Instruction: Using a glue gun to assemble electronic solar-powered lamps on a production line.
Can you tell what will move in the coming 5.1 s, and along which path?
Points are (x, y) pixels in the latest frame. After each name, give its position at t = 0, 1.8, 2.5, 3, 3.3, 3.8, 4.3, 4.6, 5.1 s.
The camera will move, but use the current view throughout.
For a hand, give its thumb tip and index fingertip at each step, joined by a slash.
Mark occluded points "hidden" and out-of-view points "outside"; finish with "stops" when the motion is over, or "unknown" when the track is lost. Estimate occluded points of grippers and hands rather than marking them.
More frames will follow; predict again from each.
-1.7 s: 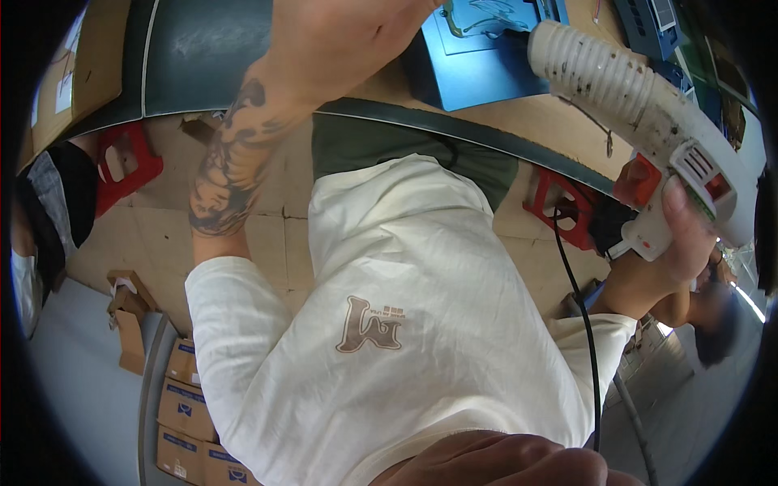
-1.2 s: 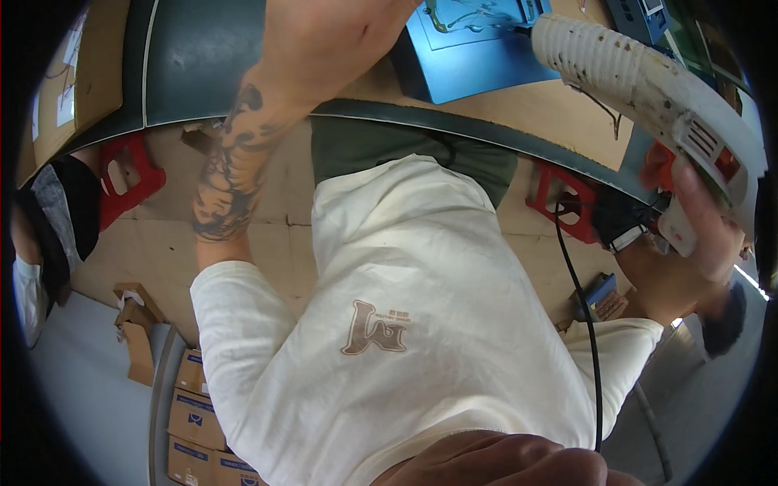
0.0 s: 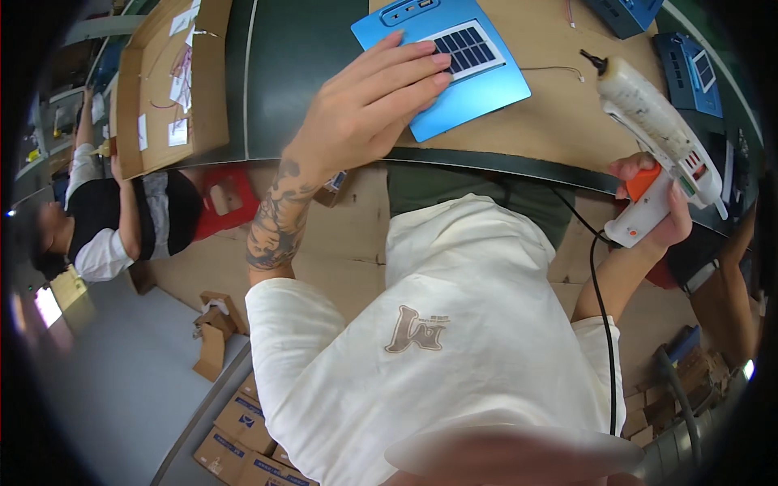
white hot glue gun: (663, 140) (676, 166) (622, 75) (622, 85) (620, 86) (615, 95) (663, 134) (673, 136) (658, 140)
blue lamp housing: (447, 67) outside (474, 21) (475, 27) (477, 30) (487, 31) outside outside outside
left hand: (421, 102)/(449, 78) outside outside outside outside outside outside outside outside
right hand: (677, 190)/(644, 161) (680, 210)/(658, 182) (618, 99)/(601, 82) (606, 108)/(599, 96) (606, 107)/(600, 105) (593, 113)/(595, 93) (668, 173)/(642, 147) (675, 174)/(654, 149) (661, 180)/(650, 166)

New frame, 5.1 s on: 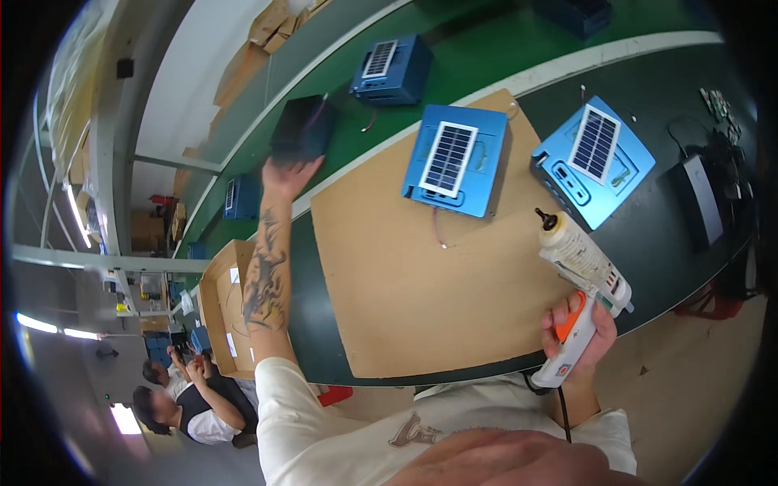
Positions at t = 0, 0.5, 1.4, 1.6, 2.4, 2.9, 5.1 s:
white hot glue gun: (583, 270) (578, 275) (594, 251) (588, 261) (593, 252) (590, 255) (452, 334)
blue lamp housing: (393, 70) (393, 70) (346, 315) (376, 334) (372, 347) (378, 343) (378, 343)
small white-framed solar panel: (379, 60) (379, 60) (324, 320) (360, 332) (353, 344) (363, 333) hidden
left hand: (271, 153)/(295, 152) (389, 61)/(346, 38) (346, 329)/(353, 259) (365, 348)/(385, 295) (354, 337)/(371, 312) (356, 334)/(370, 319) (365, 336)/(335, 340)
right hand: (605, 303)/(575, 309) (597, 306)/(566, 314) (611, 278)/(589, 269) (605, 279)/(584, 267) (612, 283)/(594, 270) (611, 284)/(593, 271) (454, 377)/(472, 332)

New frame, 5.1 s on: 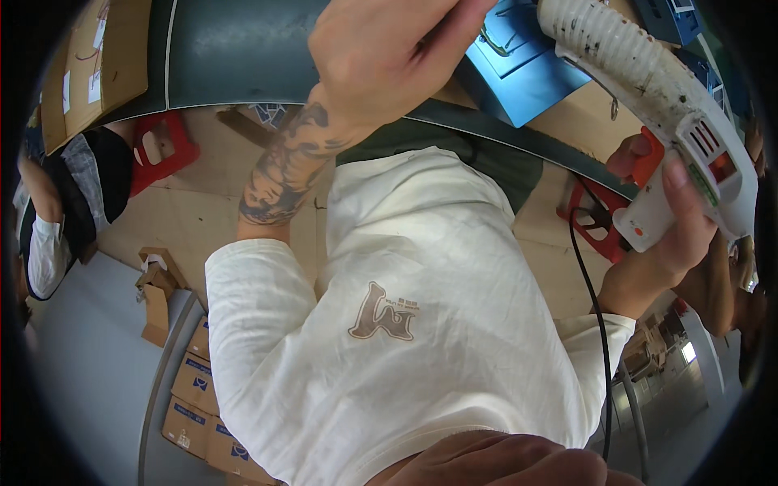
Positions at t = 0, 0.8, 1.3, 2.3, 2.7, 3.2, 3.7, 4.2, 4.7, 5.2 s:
white hot glue gun: (669, 109) (692, 142) (701, 138) (705, 142) (693, 182) (668, 115) (679, 135) (643, 127) (649, 122) (657, 131)
blue lamp housing: (523, 61) (523, 61) (523, 61) (523, 61) (523, 61) (523, 61) (523, 61) (554, 24) (535, 15) (551, 31)
small white-framed solar panel: hidden hidden hidden hidden outside outside outside (536, 13) (515, 14) (538, 34)
left hand: outside outside outside (485, 3)/outside outside outside outside (449, 44)/(523, 36) (413, 77)/(507, 54) (478, 112)/(541, 68)
right hand: (667, 166)/(660, 118) (702, 219)/(678, 159) (702, 216)/(694, 163) (695, 195)/(712, 135) (665, 224)/(687, 173) (670, 162)/(644, 115) (684, 185)/(645, 145) (651, 168)/(626, 161) (652, 165)/(636, 159) (653, 173)/(642, 157)

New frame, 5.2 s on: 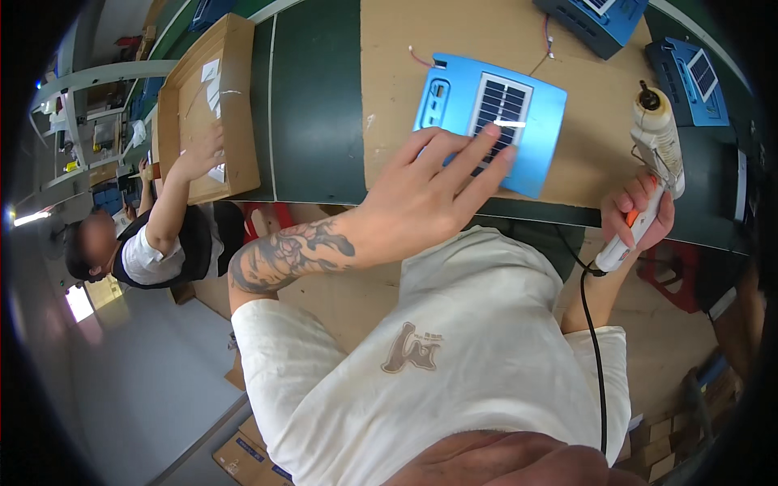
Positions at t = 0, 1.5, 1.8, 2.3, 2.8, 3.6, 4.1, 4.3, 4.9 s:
white hot glue gun: (656, 152) (601, 114) (598, 114) (600, 109) (604, 115) (610, 113) (605, 163) (657, 174) (662, 171)
blue lamp housing: (491, 124) (464, 84) (466, 93) (464, 106) (464, 111) (466, 114) (471, 102) (458, 41) outside
left hand: (475, 197)/(500, 153) (403, 49)/(454, 44) (418, 53)/(465, 46) (413, 45)/(466, 43) (408, 43)/(462, 36) (411, 46)/(464, 35) (412, 76)/(457, 64) (364, 27)/(436, 11) outside
right hand: (667, 198)/(646, 187) (600, 153)/(591, 133) (594, 146)/(591, 129) (595, 146)/(593, 137) (594, 149)/(596, 142) (606, 143)/(600, 145) (574, 186)/(585, 144) (661, 217)/(639, 182) (664, 208)/(640, 194)

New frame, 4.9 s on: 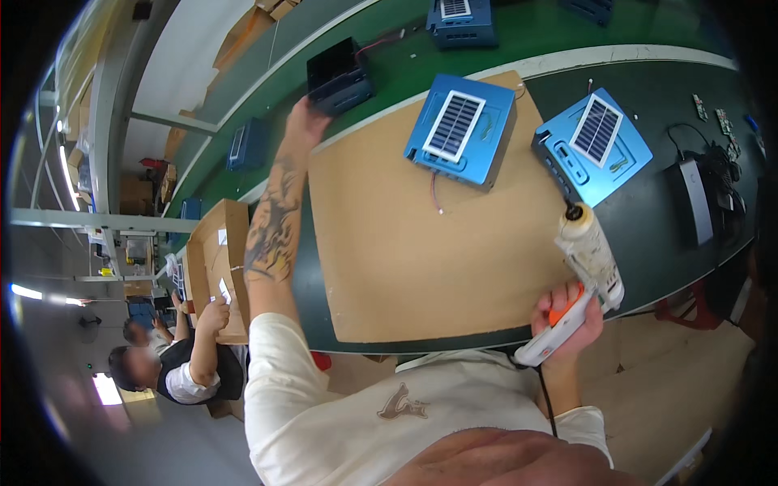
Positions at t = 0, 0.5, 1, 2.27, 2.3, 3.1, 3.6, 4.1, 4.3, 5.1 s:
white hot glue gun: (590, 261) (589, 275) (588, 256) (602, 235) (601, 234) (601, 235) (602, 235) (601, 232) (599, 232) (431, 274)
blue lamp housing: (339, 77) (364, 66) (364, 66) hidden hidden hidden hidden hidden hidden hidden
blue lamp housing: (462, 22) (491, 28) (409, 44) (365, 269) (364, 269) (359, 284) stops
small white-framed solar panel: (455, 7) hidden hidden (388, 256) (387, 254) (356, 216) (367, 219) (348, 219) (355, 223) (363, 235)
left hand: (304, 93)/(317, 87) (527, 16)/outside (396, 52)/outside (339, 282)/(352, 264) (339, 283)/(352, 265) (321, 267)/(325, 245) (336, 266)/(325, 239) (324, 257)/(306, 233) (330, 265)/(322, 247) (332, 271)/(318, 262)
right hand: (598, 297)/(567, 296) (603, 313)/(575, 306) (599, 287)/(573, 280) (613, 273)/(597, 255) (613, 273)/(597, 255) (613, 273)/(597, 255) (612, 273)/(597, 255) (614, 272)/(597, 250) (615, 271)/(597, 251) (438, 312)/(444, 288)

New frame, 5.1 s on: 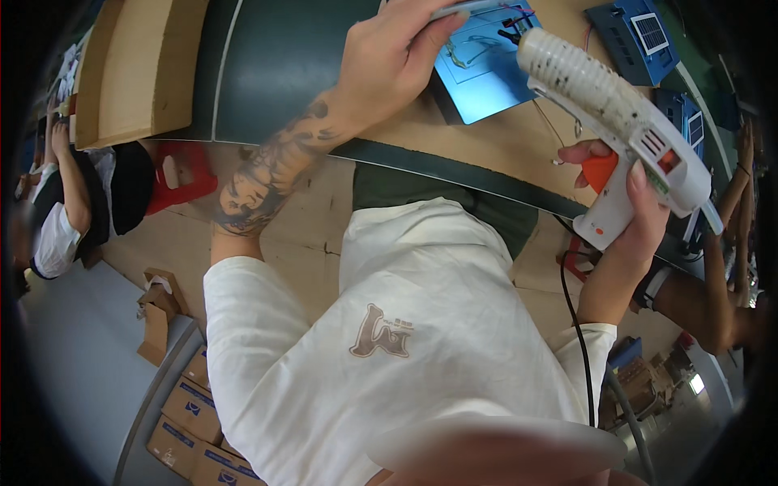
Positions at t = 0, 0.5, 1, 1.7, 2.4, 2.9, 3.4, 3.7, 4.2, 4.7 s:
white hot glue gun: (626, 124) (616, 94) (628, 90) (652, 114) (655, 102) (643, 65) (694, 186) (656, 179) (634, 183) (630, 186)
small white-framed solar panel: (468, 7) hidden hidden hidden hidden hidden (475, 18) (510, 31) (494, 32) (499, 34)
left hand: (459, 18)/outside (463, 10)/outside (466, 10)/outside (469, 15)/outside (466, 15)/outside (463, 13)/outside (413, 20)/(461, 4) (476, 28)/(524, 21) (439, 27)/(495, 35) (438, 30)/(503, 43)
right hand: (637, 171)/(602, 139) (628, 134)/(608, 111) (628, 129)/(619, 105) (670, 162)/(647, 132) (665, 137)/(656, 114) (652, 114)/(653, 86) (703, 251)/(672, 204) (666, 236)/(634, 199) (641, 231)/(612, 201) (638, 231)/(610, 202)

